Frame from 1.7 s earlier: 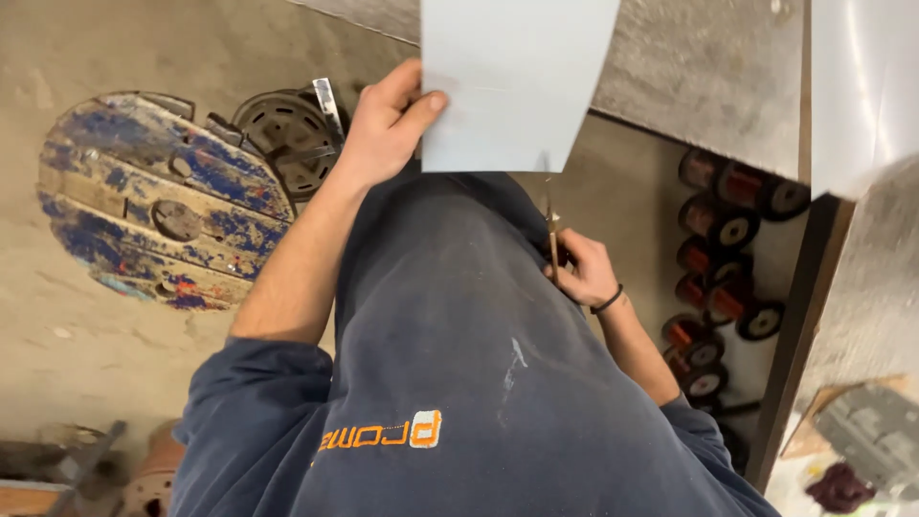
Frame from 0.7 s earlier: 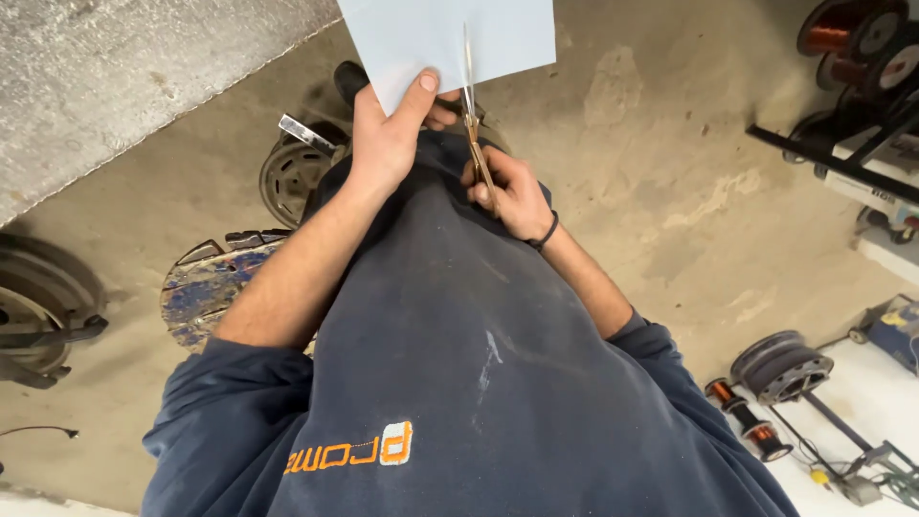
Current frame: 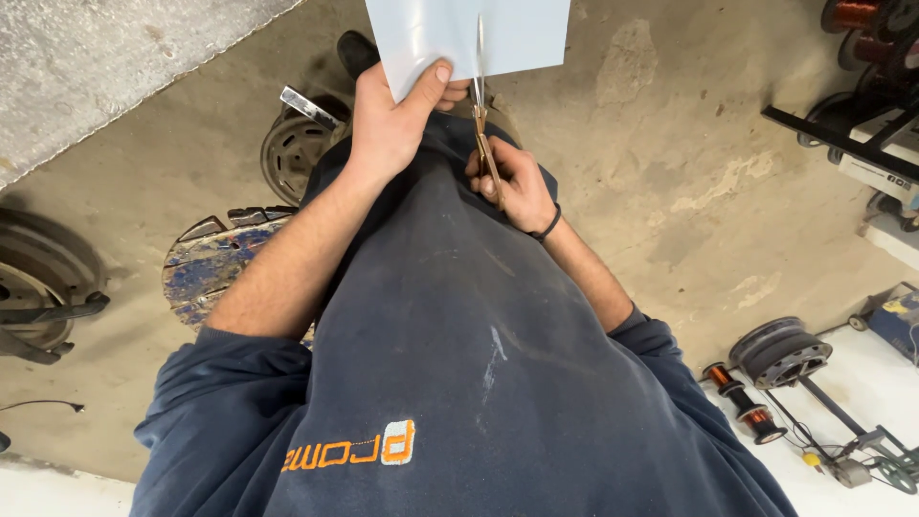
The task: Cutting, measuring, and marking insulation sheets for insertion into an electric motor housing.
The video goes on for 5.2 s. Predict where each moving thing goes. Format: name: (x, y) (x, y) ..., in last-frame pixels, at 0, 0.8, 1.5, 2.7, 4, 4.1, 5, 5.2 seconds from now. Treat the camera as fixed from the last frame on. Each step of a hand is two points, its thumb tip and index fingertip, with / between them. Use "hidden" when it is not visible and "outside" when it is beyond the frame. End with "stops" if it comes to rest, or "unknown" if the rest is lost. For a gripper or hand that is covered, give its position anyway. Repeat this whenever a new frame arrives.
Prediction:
metal scissors with brass handles: (480, 115) (483, 116) (478, 119) (484, 123) (491, 137) (491, 136) (472, 128) (470, 142)
pale blue insulation strip: (462, 39) (464, 45) (457, 52) (455, 66) (457, 83) (457, 81) (429, 66) (420, 70)
left hand: (444, 66)/(455, 62) (447, 74)/(458, 69) (448, 80)/(457, 73) (455, 106)/(462, 108) (463, 144)/(469, 155) (463, 145)/(469, 157) (384, 150)/(393, 70) (386, 33)/(402, 22)
right hand: (479, 181)/(477, 171) (477, 181)/(482, 173) (473, 184)/(481, 181) (477, 180)/(483, 183) (479, 172)/(480, 173) (479, 172)/(480, 174) (464, 189)/(482, 188) (461, 197)/(477, 192)

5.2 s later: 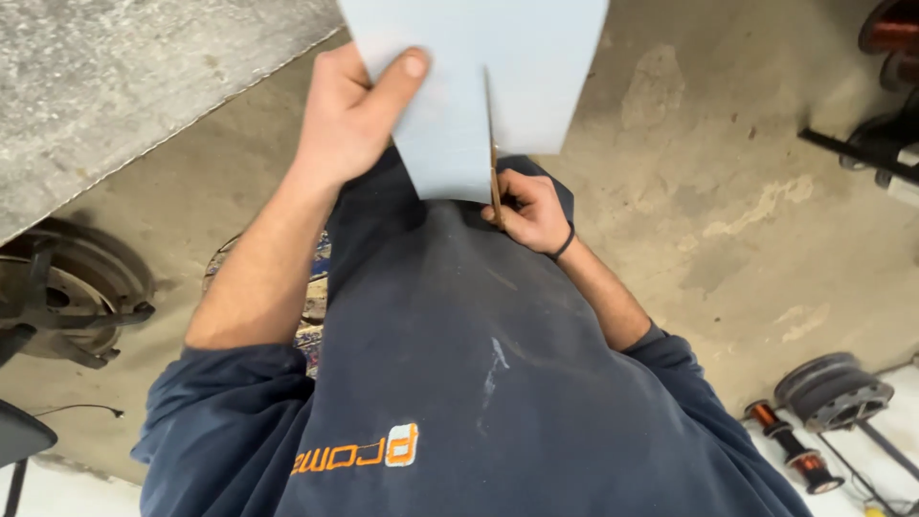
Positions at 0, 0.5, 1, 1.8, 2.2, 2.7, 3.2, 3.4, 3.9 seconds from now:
metal scissors with brass handles: (492, 158) (498, 143) (492, 136) (484, 98) (480, 98) (478, 79) outside outside outside
pale blue insulation strip: (445, 89) (454, 96) (449, 89) (439, 60) (433, 56) (429, 58) (407, 40) (396, 33) (388, 31)
left hand: (415, 56)/(430, 47) (439, 67)/(441, 73) (433, 64)/(434, 72) (430, 90)/(438, 93) (425, 88)/(435, 92) (421, 84)/(439, 90) outside outside outside
right hand: (483, 210)/(499, 206) (483, 205)/(500, 201) (479, 200)/(494, 201) (473, 179)/(480, 175) (475, 175)/(486, 173) (485, 163)/(470, 131) (454, 24)/outside (450, 27)/outside (433, 17)/outside

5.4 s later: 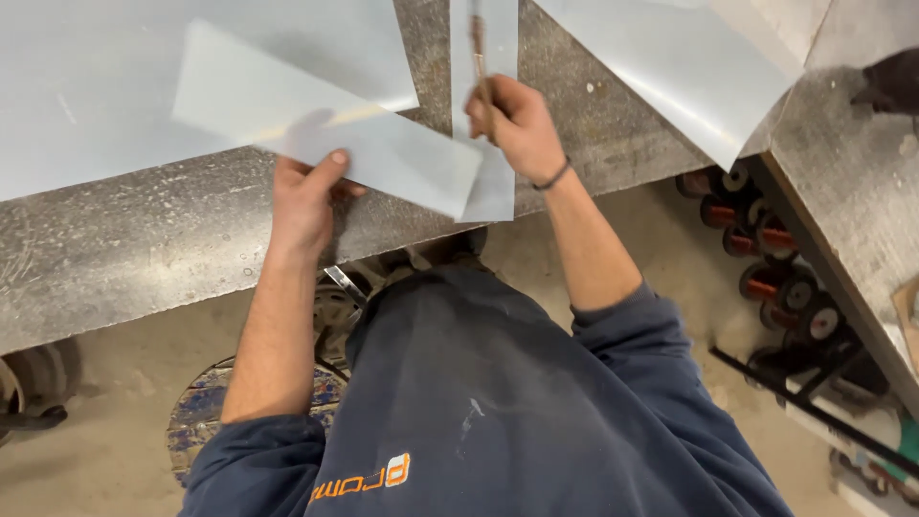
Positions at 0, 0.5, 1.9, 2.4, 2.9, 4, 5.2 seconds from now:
metal scissors with brass handles: (480, 69) (612, 84) (477, 95) stops
pale blue insulation strip: (330, 122) (403, 195) (151, 257) (151, 257) (151, 257) (58, 270) (104, 256)
pale blue insulation strip: (485, 101) (485, 101) (421, 207) (468, 151) stops
large pale blue insulation sheet: (158, 79) (158, 79) outside (4, 130) outside outside outside
left hand: (352, 153)/(346, 133) (379, 245)/(387, 238) (111, 140)/(74, 62) (85, 144)/(13, 74) (113, 169)/(51, 113) outside outside
right hand: (470, 104)/(468, 111) (611, 122)/(637, 108) (378, 225)/(378, 191) (277, 99)/(274, 51) unknown

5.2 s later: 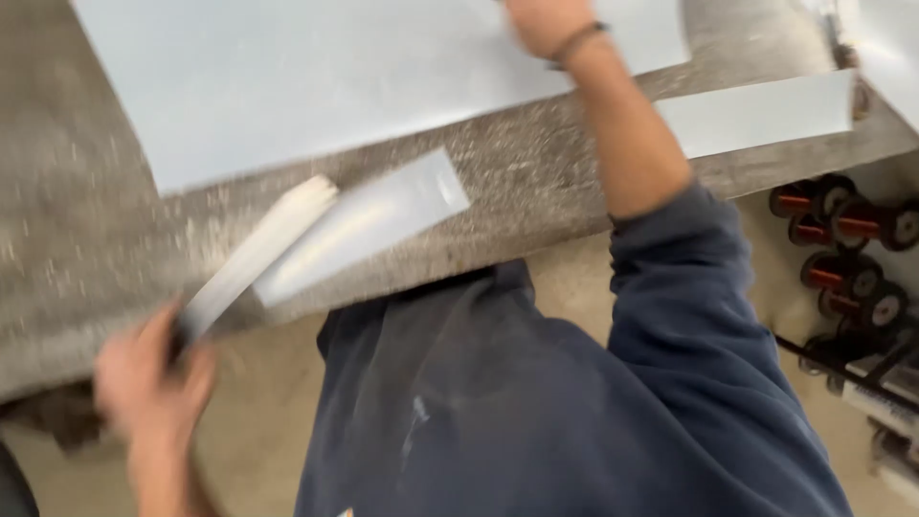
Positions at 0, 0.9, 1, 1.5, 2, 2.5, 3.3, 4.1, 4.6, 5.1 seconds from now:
pale blue insulation strip: (366, 225) (316, 249) (316, 249) (305, 233) (304, 221) (305, 225) stops
short steel ruler: (251, 263) (361, 238) (359, 234) (363, 207) (357, 201) (361, 197) (362, 197) (364, 199) (366, 203) (371, 197)
long thin metal nail scriber: hidden (478, 253) (471, 258) (491, 223) (494, 220) (493, 219) (493, 220) (491, 221) (493, 221) (538, 167)
left hand: (200, 345)/(177, 310) (371, 280)/(377, 241) (393, 271)/(397, 234) (389, 241)/(403, 202) (391, 224)/(406, 194) (391, 234)/(407, 200) (393, 233)/(407, 198) (400, 245)/(408, 201) (437, 251)/(439, 211) (434, 244)/(437, 204)

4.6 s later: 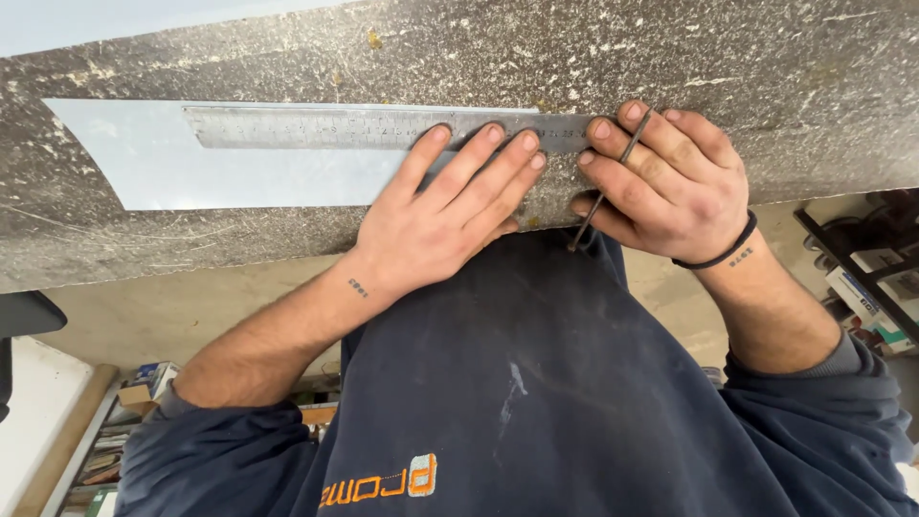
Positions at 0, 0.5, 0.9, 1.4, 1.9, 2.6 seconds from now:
short steel ruler: (402, 131) (418, 129) (395, 119) (391, 120) stops
long thin metal nail scriber: (612, 178) (760, 136) (654, 95) (653, 94) (632, 107) (660, 115)
left hand: (508, 212)/(530, 158) (506, 201)/(532, 150) (508, 200)/(532, 151) (489, 191)/(529, 152) stops
right hand: (582, 196)/(590, 155) (680, 121)/(655, 126) (544, 81)/(576, 79) (537, 85)/(566, 104) (529, 95)/(563, 112) (571, 89)/(594, 114)

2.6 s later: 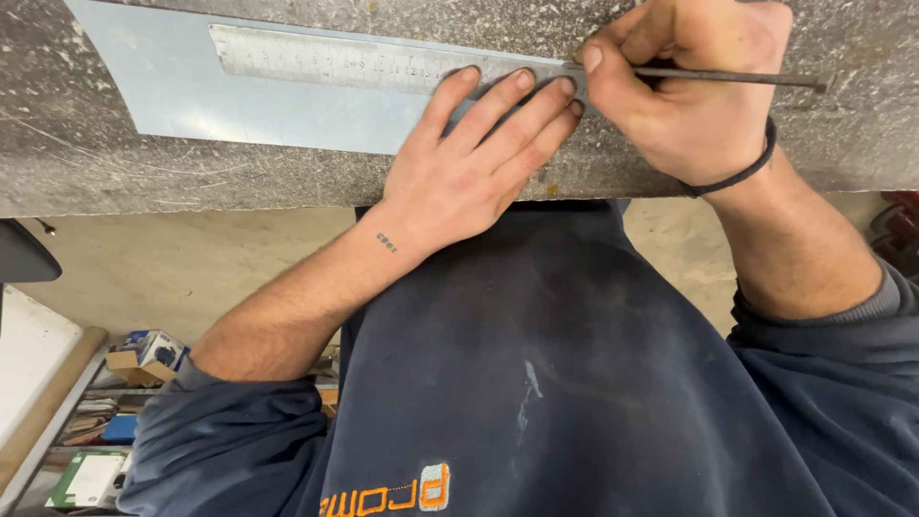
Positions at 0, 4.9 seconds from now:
pale blue insulation strip: (330, 95) (319, 192)
short steel ruler: (416, 68) (466, 169)
left hand: (514, 149)/(562, 111) (436, 171)/(475, 174)

